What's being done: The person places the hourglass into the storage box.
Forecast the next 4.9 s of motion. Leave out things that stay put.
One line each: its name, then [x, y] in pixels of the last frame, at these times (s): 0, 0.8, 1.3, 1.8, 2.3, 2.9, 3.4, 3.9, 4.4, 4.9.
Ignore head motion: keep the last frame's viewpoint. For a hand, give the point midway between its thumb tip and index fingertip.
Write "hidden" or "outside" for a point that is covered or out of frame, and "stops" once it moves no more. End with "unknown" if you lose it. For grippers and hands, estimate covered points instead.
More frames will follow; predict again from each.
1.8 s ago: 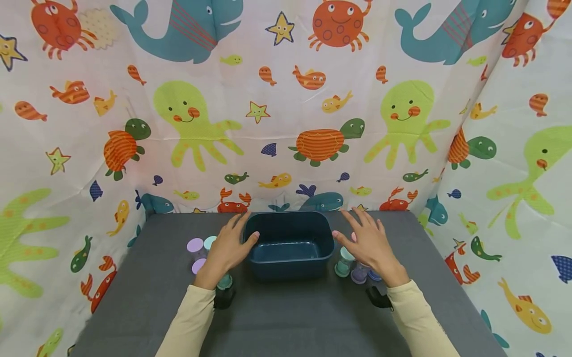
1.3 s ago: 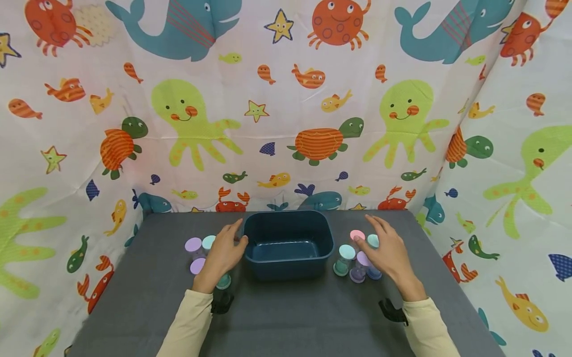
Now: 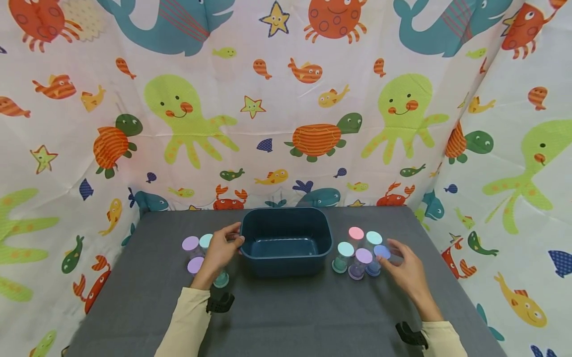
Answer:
blue hourglass: [377, 261] [378, 260] [385, 259] [394, 254] [393, 237] [372, 218] [346, 210] [315, 211] [291, 215] [276, 221]
right hand: [383, 247] [380, 250] [388, 247] [396, 240] [396, 224] [374, 205] [349, 197] [317, 198] [292, 202] [274, 209]

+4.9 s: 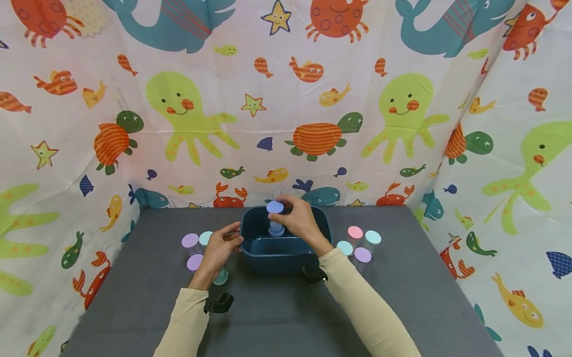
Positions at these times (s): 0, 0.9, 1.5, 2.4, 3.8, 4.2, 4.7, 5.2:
blue hourglass: [275, 219] [263, 229] [260, 233] stops
right hand: [274, 208] [261, 218] [261, 223] [263, 221] [307, 212] [331, 209] [356, 213] [370, 219]

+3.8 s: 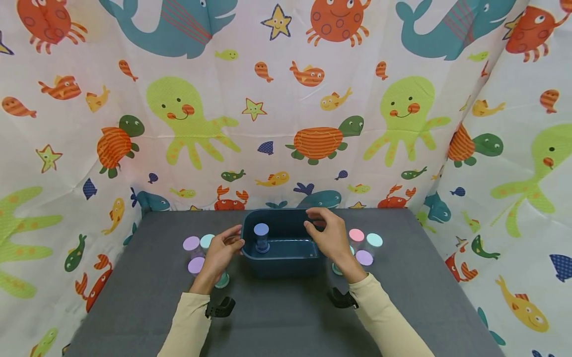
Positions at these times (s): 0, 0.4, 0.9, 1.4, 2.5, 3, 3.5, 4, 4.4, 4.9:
mint green hourglass: [372, 247] [372, 247] [372, 247] [372, 247] [372, 247] [371, 248] [370, 250] [375, 250] [379, 243] [378, 236]
right hand: [308, 216] [332, 213] [357, 217] [371, 223] [376, 236] [374, 239] [373, 241] [379, 238] [383, 231] [384, 224]

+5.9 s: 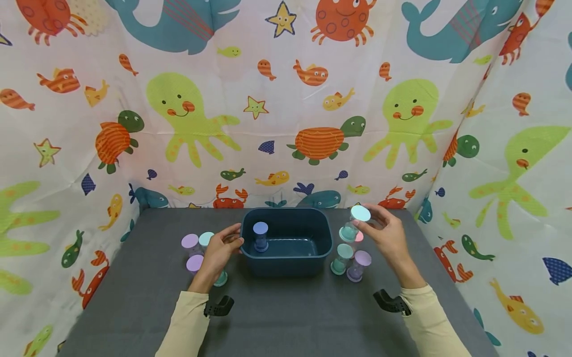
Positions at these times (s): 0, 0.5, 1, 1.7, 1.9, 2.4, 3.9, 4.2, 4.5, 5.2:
mint green hourglass: [354, 223] [333, 217] [314, 224] [291, 231] [288, 231] [281, 233] [278, 239] stops
right hand: [359, 213] [338, 207] [318, 213] [294, 219] [289, 220] [283, 224] [280, 230] [280, 230] [280, 225] [290, 220]

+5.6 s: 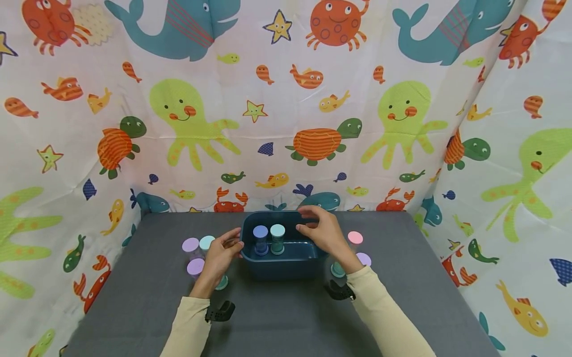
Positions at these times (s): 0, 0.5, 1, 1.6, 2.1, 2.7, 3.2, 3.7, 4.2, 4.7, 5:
purple hourglass: [362, 262] [362, 262] [362, 262] [362, 262] [362, 262] [356, 267] [356, 267] [361, 265] [368, 249] [362, 233] [348, 228]
right hand: [300, 218] [322, 224] [345, 225] [360, 234] [361, 247] [361, 258] [360, 260] [366, 254] [372, 238] [367, 222] [355, 216]

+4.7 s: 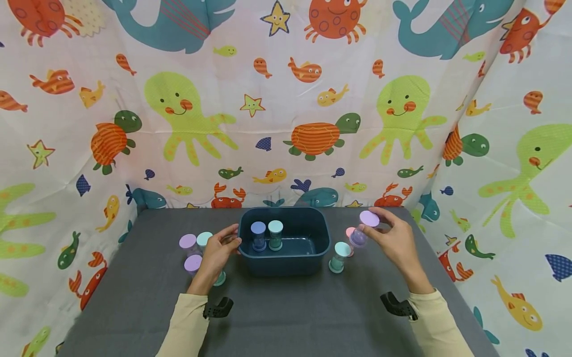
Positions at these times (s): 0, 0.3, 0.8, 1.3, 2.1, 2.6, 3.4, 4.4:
purple hourglass: [363, 229] [351, 224] [328, 217] [309, 218] [294, 225] [292, 229] [291, 235] [290, 235]
right hand: [365, 218] [353, 212] [330, 205] [309, 207] [293, 217] [292, 220] [292, 225] [296, 215]

